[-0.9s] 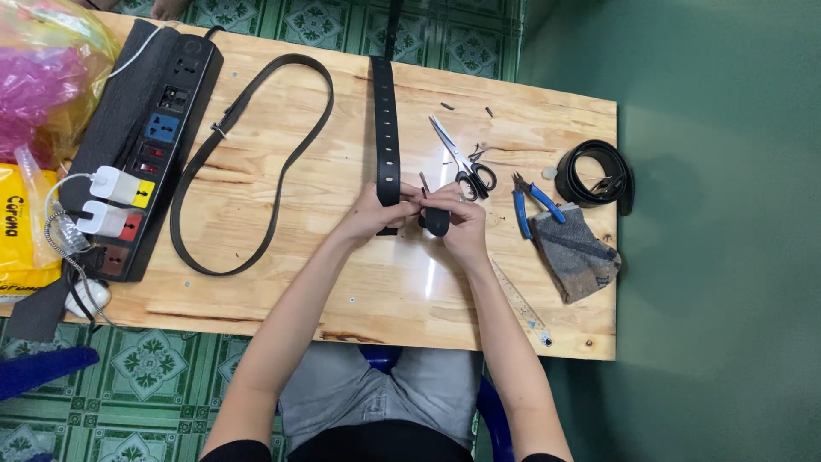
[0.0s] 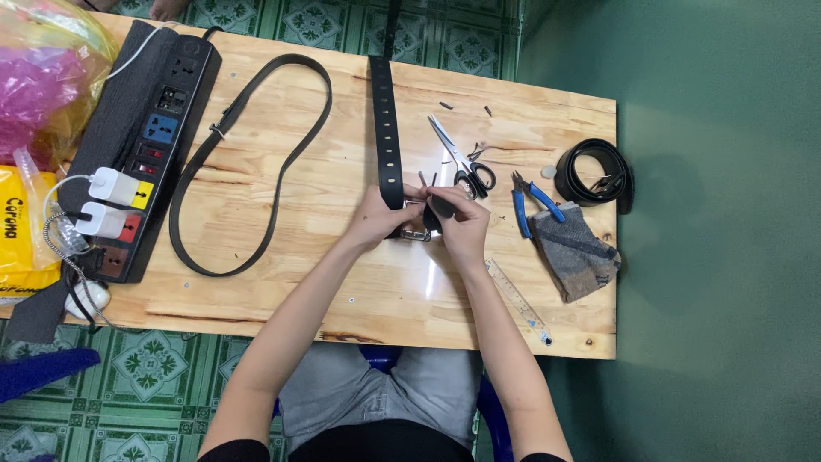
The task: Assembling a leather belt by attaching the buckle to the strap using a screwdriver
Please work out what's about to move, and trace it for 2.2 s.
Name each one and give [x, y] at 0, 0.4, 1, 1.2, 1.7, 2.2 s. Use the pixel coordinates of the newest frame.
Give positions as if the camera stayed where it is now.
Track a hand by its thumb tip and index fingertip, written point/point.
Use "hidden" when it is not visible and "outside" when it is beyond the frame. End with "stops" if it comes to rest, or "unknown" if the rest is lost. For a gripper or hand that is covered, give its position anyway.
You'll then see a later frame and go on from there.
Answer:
small black leather piece: [441, 208] [456, 197] [451, 192] [447, 198] [456, 184] [440, 207]
left hand: [430, 208]/[427, 193] [430, 211]/[428, 204] [425, 217]/[426, 212] [426, 218]/[426, 214] [427, 218]/[426, 213] [428, 233]/[427, 227]
right hand: [427, 197]/[429, 188] [460, 184]/[462, 174] [459, 192]/[468, 196] [456, 196]/[468, 205] [456, 189]/[468, 174] [443, 200]/[444, 188]

